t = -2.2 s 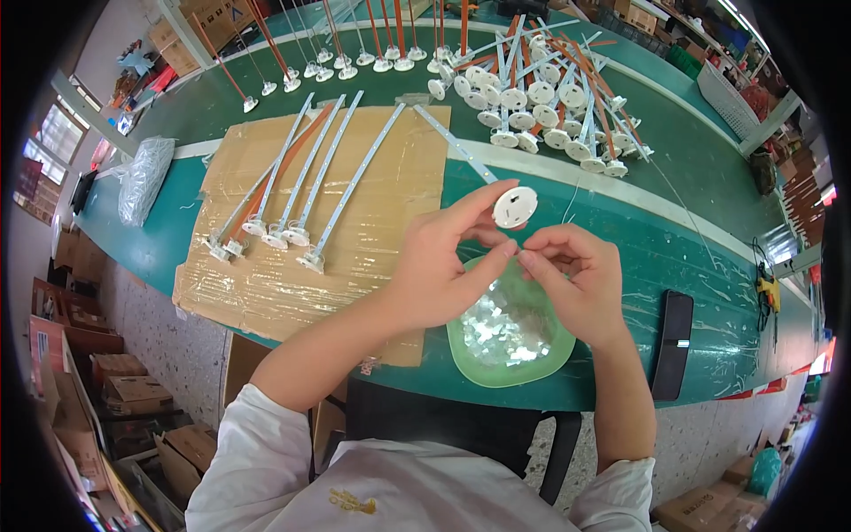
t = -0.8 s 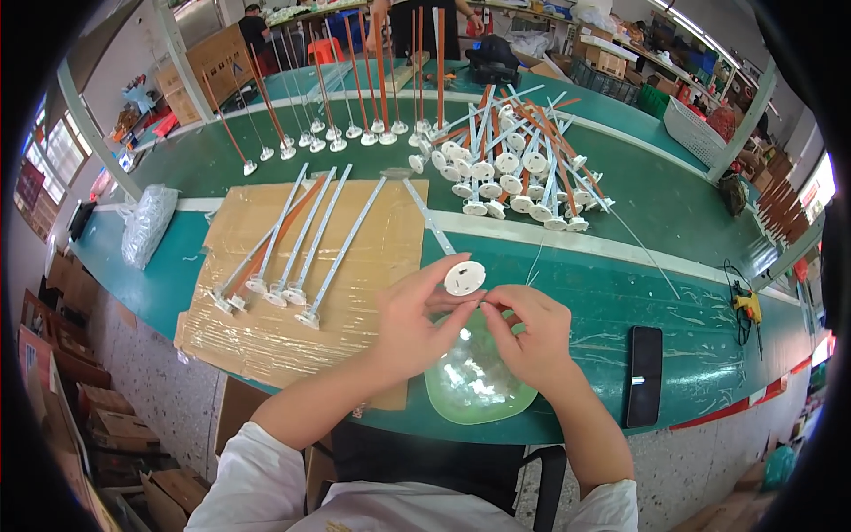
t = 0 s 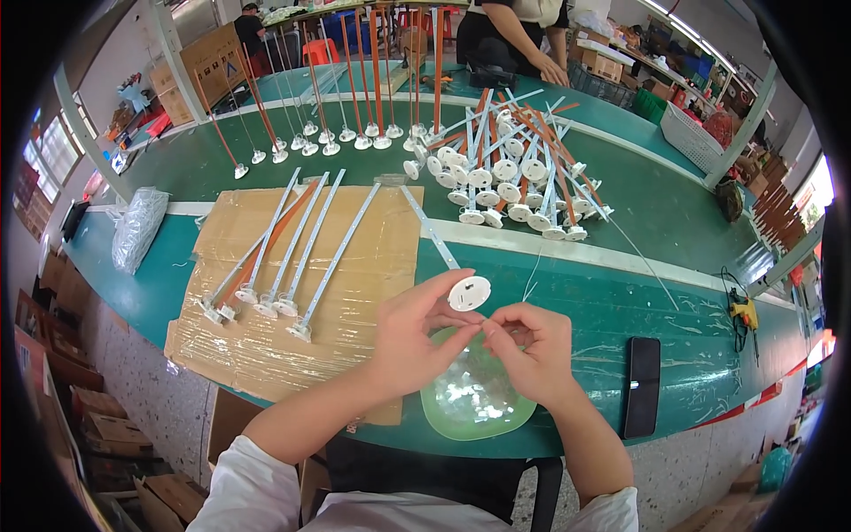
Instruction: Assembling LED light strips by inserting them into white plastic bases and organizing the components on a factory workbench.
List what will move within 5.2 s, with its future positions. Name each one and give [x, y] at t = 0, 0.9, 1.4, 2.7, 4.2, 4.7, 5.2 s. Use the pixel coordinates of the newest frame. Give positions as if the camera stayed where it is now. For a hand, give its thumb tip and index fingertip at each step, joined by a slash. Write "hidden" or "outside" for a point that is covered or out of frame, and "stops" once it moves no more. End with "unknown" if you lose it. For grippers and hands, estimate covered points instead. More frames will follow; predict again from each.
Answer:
LED strip with round white base: [435, 238] [411, 233] [416, 239] [416, 242] [408, 259] [411, 265] [409, 276]
left hand: [473, 325]/[470, 268] [460, 315]/[464, 263] [468, 300]/[475, 262] [467, 307]/[471, 264] [476, 310]/[484, 275] [477, 314]/[483, 275] [474, 320]/[480, 280]
right hand: [490, 326]/[489, 323] [460, 388]/[459, 364] [469, 385]/[469, 373] [493, 325]/[494, 316] [492, 308]/[489, 296] [495, 309]/[492, 299] [494, 314]/[492, 304]

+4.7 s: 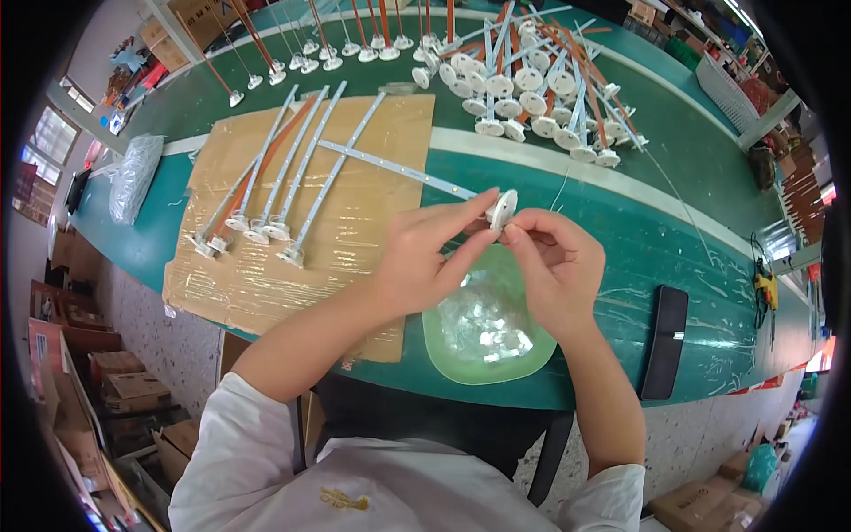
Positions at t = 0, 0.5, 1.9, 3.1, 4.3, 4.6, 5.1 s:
LED strip with round white base: [415, 176] [412, 188] [414, 190] [419, 177] [293, 190] stops
LED strip with round white base: hidden hidden hidden hidden hidden [545, 56] [472, 131]
left hand: [492, 236]/[502, 190] [489, 243]/[498, 195] [487, 242]/[496, 198] [516, 299]/[521, 260] [392, 270]/[385, 213] [456, 181]/[452, 147] [512, 263]/[553, 182]
right hand: [514, 232]/[511, 220] [512, 237]/[511, 226] [509, 234]/[510, 224] [585, 213]/[566, 218] [516, 87]/[513, 63] [557, 115]/[565, 99] [503, 240]/[520, 214]

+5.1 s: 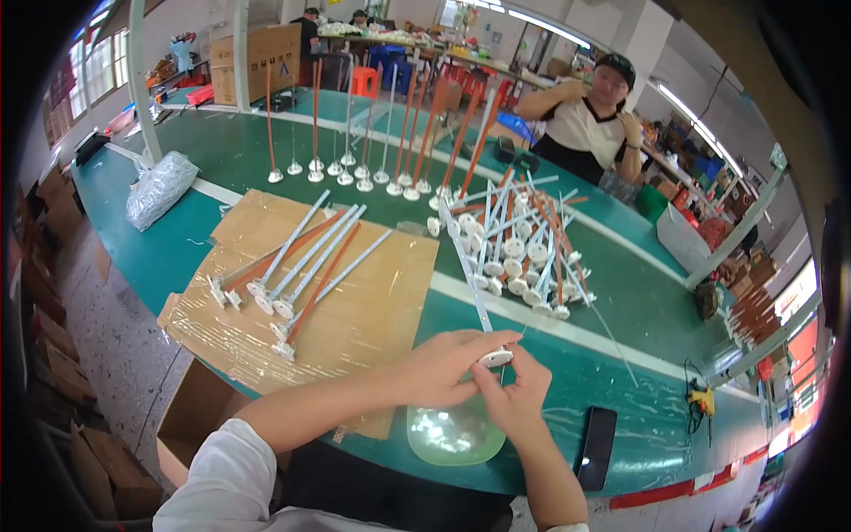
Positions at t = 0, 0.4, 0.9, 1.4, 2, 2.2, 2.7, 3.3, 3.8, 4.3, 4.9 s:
LED strip with round white base: [472, 287] [463, 309] [482, 307] [480, 300] [474, 298] [478, 298] [377, 224] [443, 269] [445, 269] stops
left hand: [483, 380]/[520, 330] [471, 382]/[497, 345] [474, 378]/[492, 351] [477, 379]/[489, 357] [471, 371]/[483, 348] [470, 374]/[482, 350] [428, 281]/[423, 271] [471, 347]/[470, 335] stops
right hand: [478, 365]/[493, 348] [473, 373]/[488, 357] [476, 374]/[483, 363] [479, 376]/[484, 368] [478, 370]/[477, 359] [473, 370]/[475, 359] [443, 396]/[445, 376] [441, 409]/[437, 390] [440, 404]/[436, 397] [440, 397]/[435, 387] [473, 363]/[471, 353]

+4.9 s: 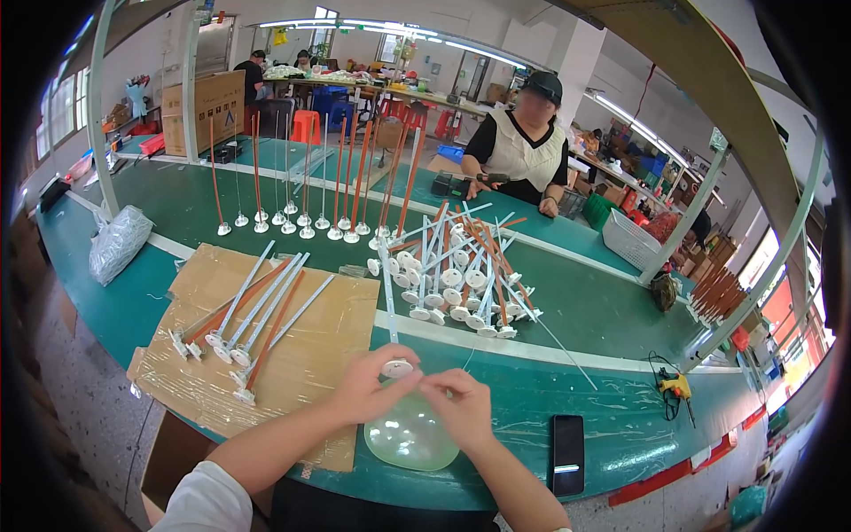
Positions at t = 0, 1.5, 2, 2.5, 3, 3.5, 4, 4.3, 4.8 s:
LED strip with round white base: [390, 306] [388, 315] [343, 319] [349, 349] [343, 354] [351, 354] [339, 352] [332, 347] [369, 312]
left hand: [422, 378]/[418, 364] [415, 382]/[409, 367] [417, 381]/[419, 336] [417, 387]/[432, 342] [418, 393]/[434, 350] [412, 396]/[429, 353] [417, 396]/[421, 372] [418, 394]/[422, 372] [418, 401]/[419, 379]
right hand: [424, 392]/[420, 382] [426, 386]/[425, 379] [445, 382]/[445, 378] [442, 388]/[442, 383] [440, 388]/[439, 384] [435, 391]/[437, 384] [435, 392]/[439, 388] [433, 395]/[437, 390] [419, 404]/[422, 390]

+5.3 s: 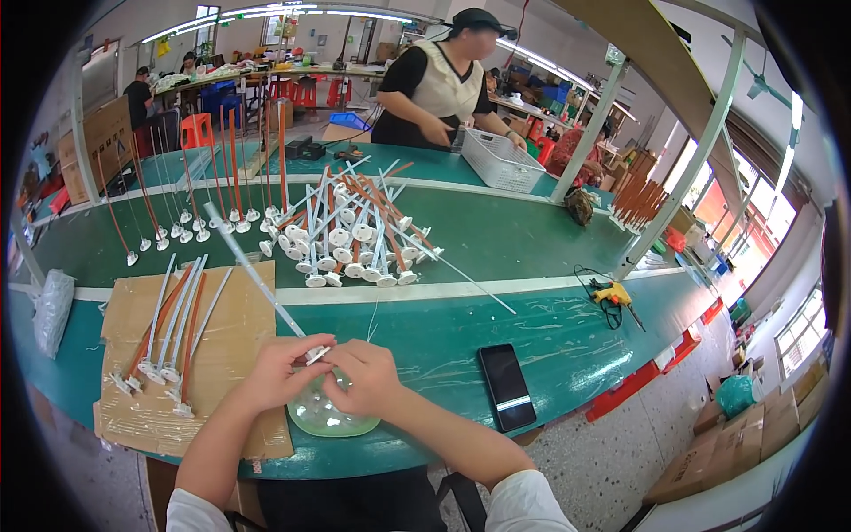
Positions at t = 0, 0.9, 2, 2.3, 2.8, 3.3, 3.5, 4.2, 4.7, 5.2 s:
bunch of LED strips with white bases: [165, 323] [167, 342] [159, 335] [163, 330] [126, 312] [109, 324] [111, 326] [131, 349] [134, 337] [139, 347]
left hand: [323, 365]/[333, 344] [217, 364]/[198, 335] [177, 338]/[157, 323] [163, 332]/[153, 319] [131, 296]/[128, 283] [99, 273]/[93, 275] [107, 271]/[105, 278] [169, 302]/[152, 306] [167, 299]/[153, 299] [260, 313]/[246, 303]
right hand: [334, 371]/[331, 359] [346, 345]/[348, 343] [327, 361]/[330, 358] [326, 362]/[328, 358] [531, 222]/[549, 210] [631, 250]/[642, 250] [629, 253]/[639, 251] [623, 385]/[632, 361] [588, 410]/[597, 378] [554, 287]/[558, 279]

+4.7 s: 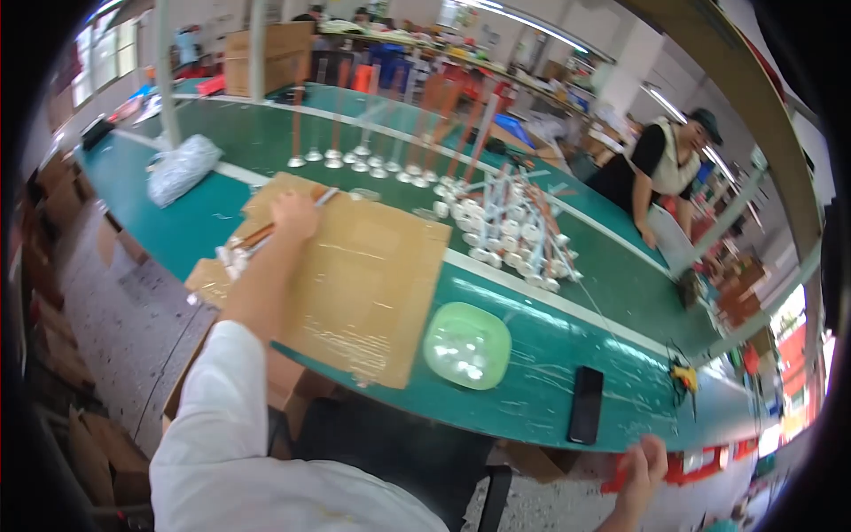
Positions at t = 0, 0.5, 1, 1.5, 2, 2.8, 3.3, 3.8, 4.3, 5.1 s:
left hand: [321, 210]/[305, 204] [436, 258]/[425, 244] [455, 288]/[439, 289] [451, 290]/[438, 290] [452, 288]/[439, 288] [450, 295]/[439, 293] [450, 294]/[437, 292] [456, 294]/[440, 292] [429, 233]/[434, 227] [442, 260]/[463, 283]
right hand: [638, 448]/[655, 426] [653, 341]/[658, 337] [568, 304]/[569, 306] [543, 295]/[545, 296] [527, 325]/[530, 324] [528, 333]/[534, 332] [517, 336]/[541, 344] [529, 331]/[541, 332] [530, 332]/[536, 335] [547, 303]/[553, 304]

